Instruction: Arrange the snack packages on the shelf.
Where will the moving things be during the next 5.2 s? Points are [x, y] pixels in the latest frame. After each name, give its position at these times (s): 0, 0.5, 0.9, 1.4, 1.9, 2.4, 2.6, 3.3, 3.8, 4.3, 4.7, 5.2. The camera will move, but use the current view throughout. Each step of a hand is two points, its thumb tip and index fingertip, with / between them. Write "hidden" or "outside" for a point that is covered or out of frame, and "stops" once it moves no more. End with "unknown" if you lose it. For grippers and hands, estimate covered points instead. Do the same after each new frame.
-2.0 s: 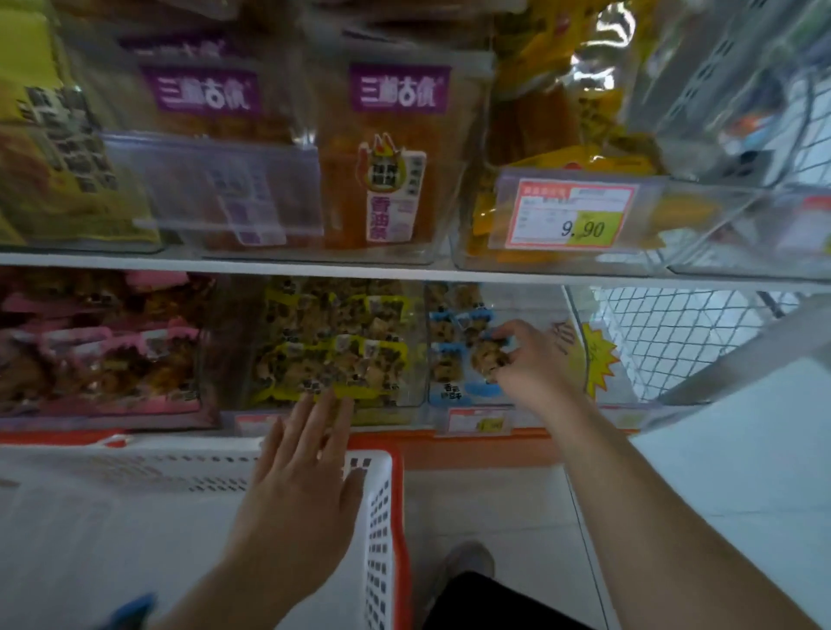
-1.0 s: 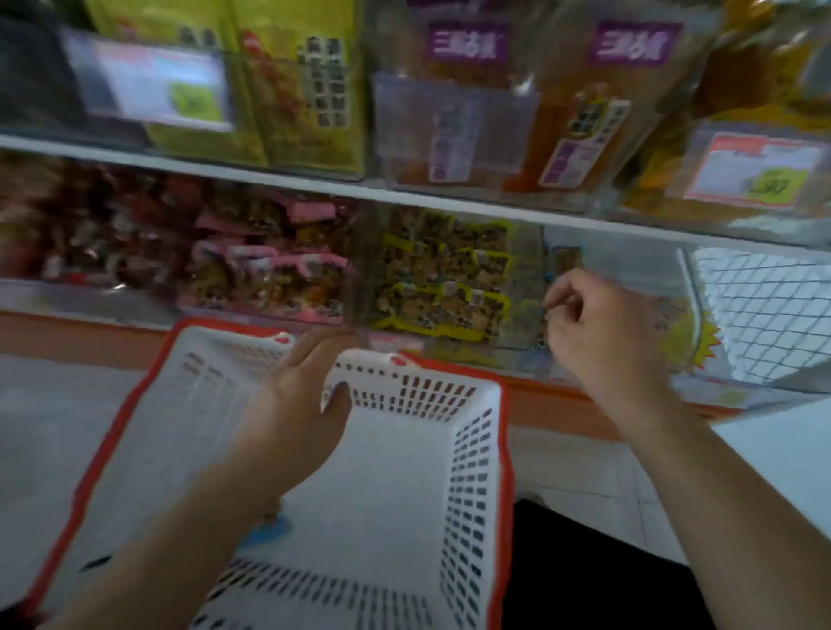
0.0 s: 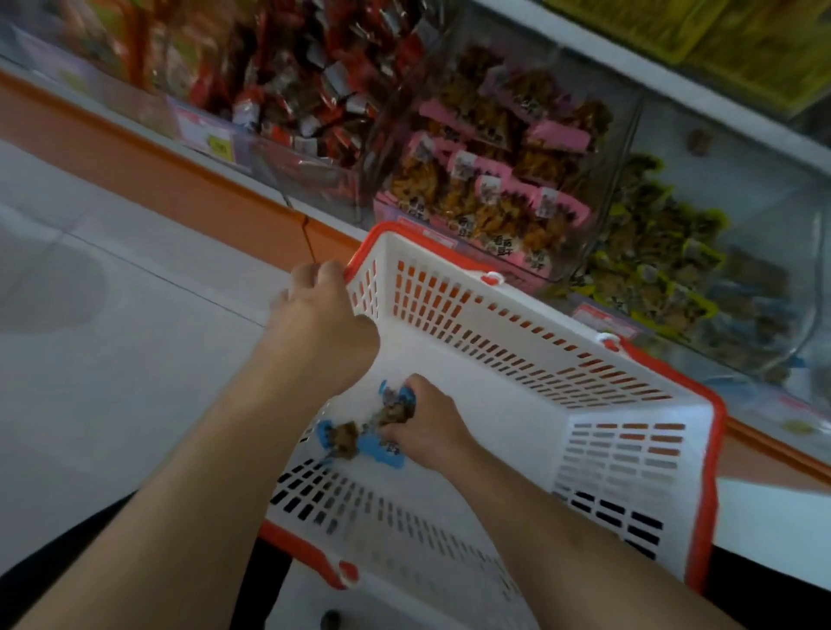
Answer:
small blue snack packet: [395, 407] [563, 395] [651, 395] [783, 360] [725, 356] [754, 355] hidden hidden hidden hidden [768, 346] [768, 346]
small blue snack packet: [351, 442] [351, 442] [351, 442] [351, 442] [351, 442] [351, 442] [351, 442] [355, 436] [366, 451] [371, 449] [571, 414] outside
left hand: [355, 320]/[342, 269] [619, 373]/[616, 390] [811, 393]/[805, 379] outside [736, 391]/[740, 379] [753, 395]/[789, 348] [724, 374]/[775, 354] [352, 338]/[377, 234] [354, 331]/[362, 229] [373, 335]/[366, 236] [563, 368]/[575, 337] outside
right hand: [384, 429]/[402, 402] [673, 362]/[666, 358] [828, 402]/[829, 387] outside [775, 379]/[780, 370] outside outside [392, 456]/[387, 407] [398, 453]/[394, 428] [366, 462]/[378, 446] [601, 409]/[609, 378] outside

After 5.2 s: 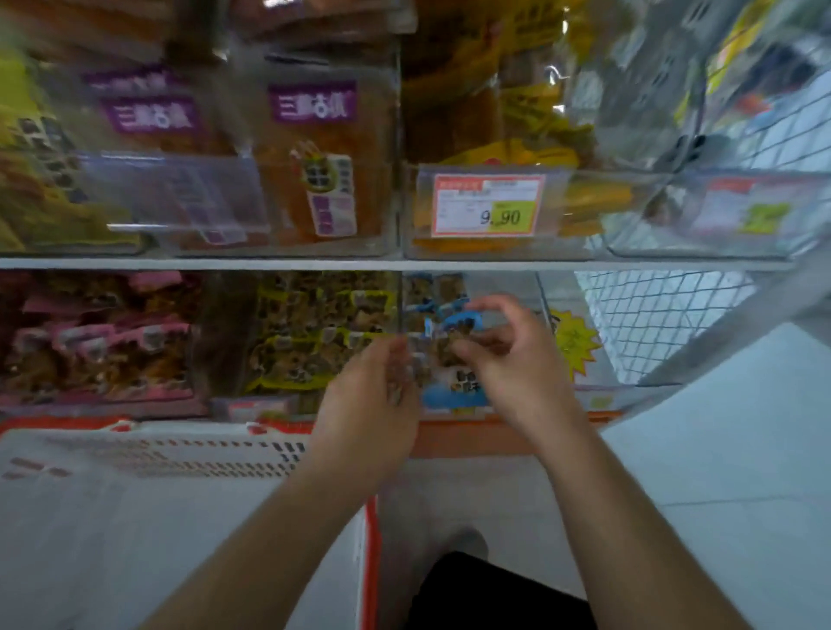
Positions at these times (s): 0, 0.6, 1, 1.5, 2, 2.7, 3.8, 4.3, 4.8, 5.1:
small blue snack packet: [456, 360] [471, 363] [471, 361] [471, 362] [468, 361] [465, 363] [480, 369] [467, 366] stops
left hand: [411, 378]/[412, 339] [471, 423]/[452, 359] [448, 435]/[447, 370] [460, 365]/[455, 352] [457, 359]/[452, 348] [430, 342]/[432, 321] [455, 383]/[475, 362] [319, 371]/[334, 352] [302, 347]/[310, 322] [318, 343]/[317, 304]
right hand: [453, 340]/[464, 308] [482, 367]/[481, 352] [480, 374]/[474, 336] [481, 363]/[476, 347] [473, 369]/[467, 342] [473, 366]/[461, 307] [507, 360]/[486, 351] [331, 378]/[325, 356] [327, 351]/[331, 325] [338, 342]/[337, 292]

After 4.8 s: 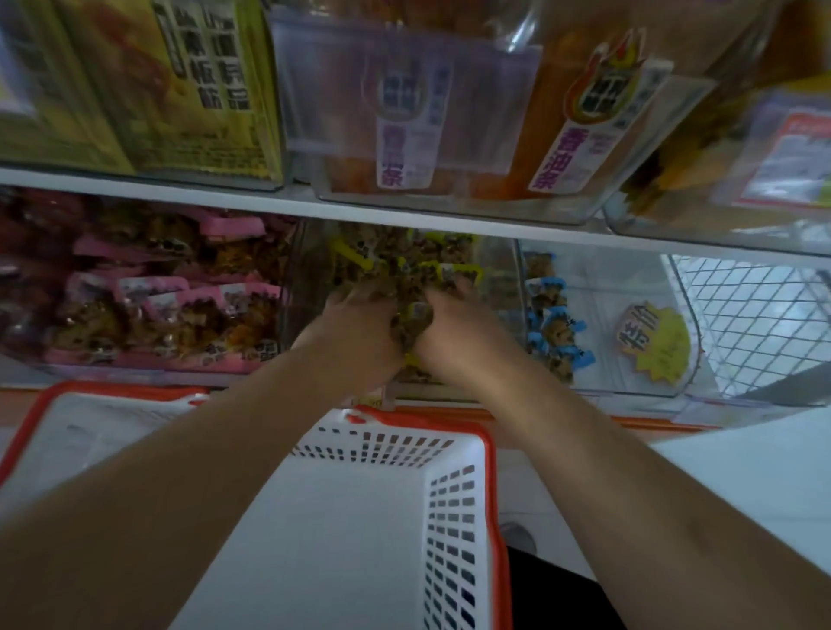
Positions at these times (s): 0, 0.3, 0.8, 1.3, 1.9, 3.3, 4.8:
left hand: [389, 329]/[392, 299] [395, 323]/[391, 277] [395, 279]/[390, 245] [396, 282]/[396, 231] [386, 323]/[391, 280] [120, 361]/[146, 309] [138, 273]/[161, 227]
right hand: [417, 335]/[413, 304] [416, 324]/[415, 266] [425, 300]/[419, 245] [421, 299]/[422, 240] [429, 336]/[429, 297] [204, 401]/[165, 319] [172, 276]/[208, 218]

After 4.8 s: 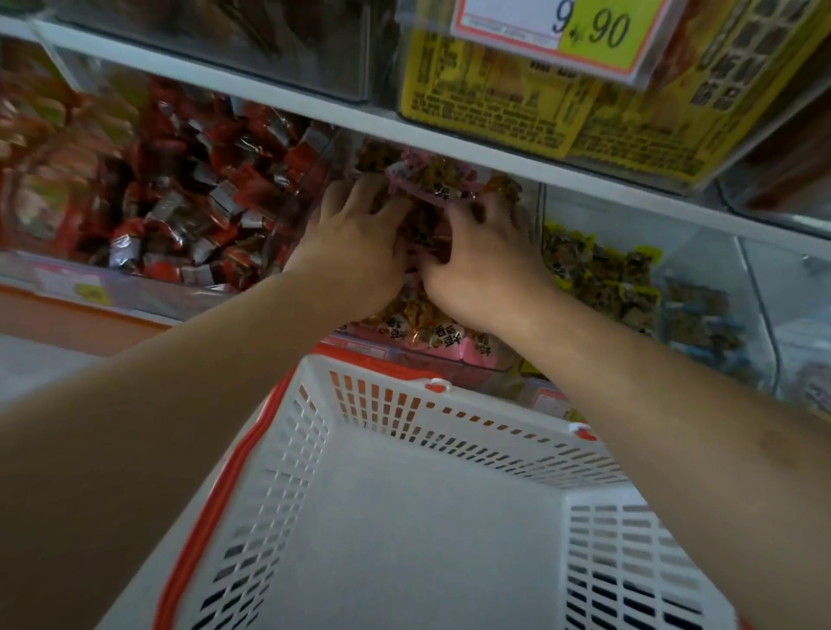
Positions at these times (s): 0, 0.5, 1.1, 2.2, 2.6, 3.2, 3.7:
left hand: [399, 246]/[403, 203] [429, 207]/[430, 174] [405, 284]/[421, 235] [414, 279]/[417, 240] [401, 256]/[387, 203] [425, 252]/[426, 172] [424, 275]/[414, 198]
right hand: [422, 254]/[450, 202] [444, 229]/[454, 178] [444, 332]/[457, 247] [450, 307]/[459, 226] [421, 284]/[462, 194] [448, 236]/[470, 154] [448, 291]/[469, 179]

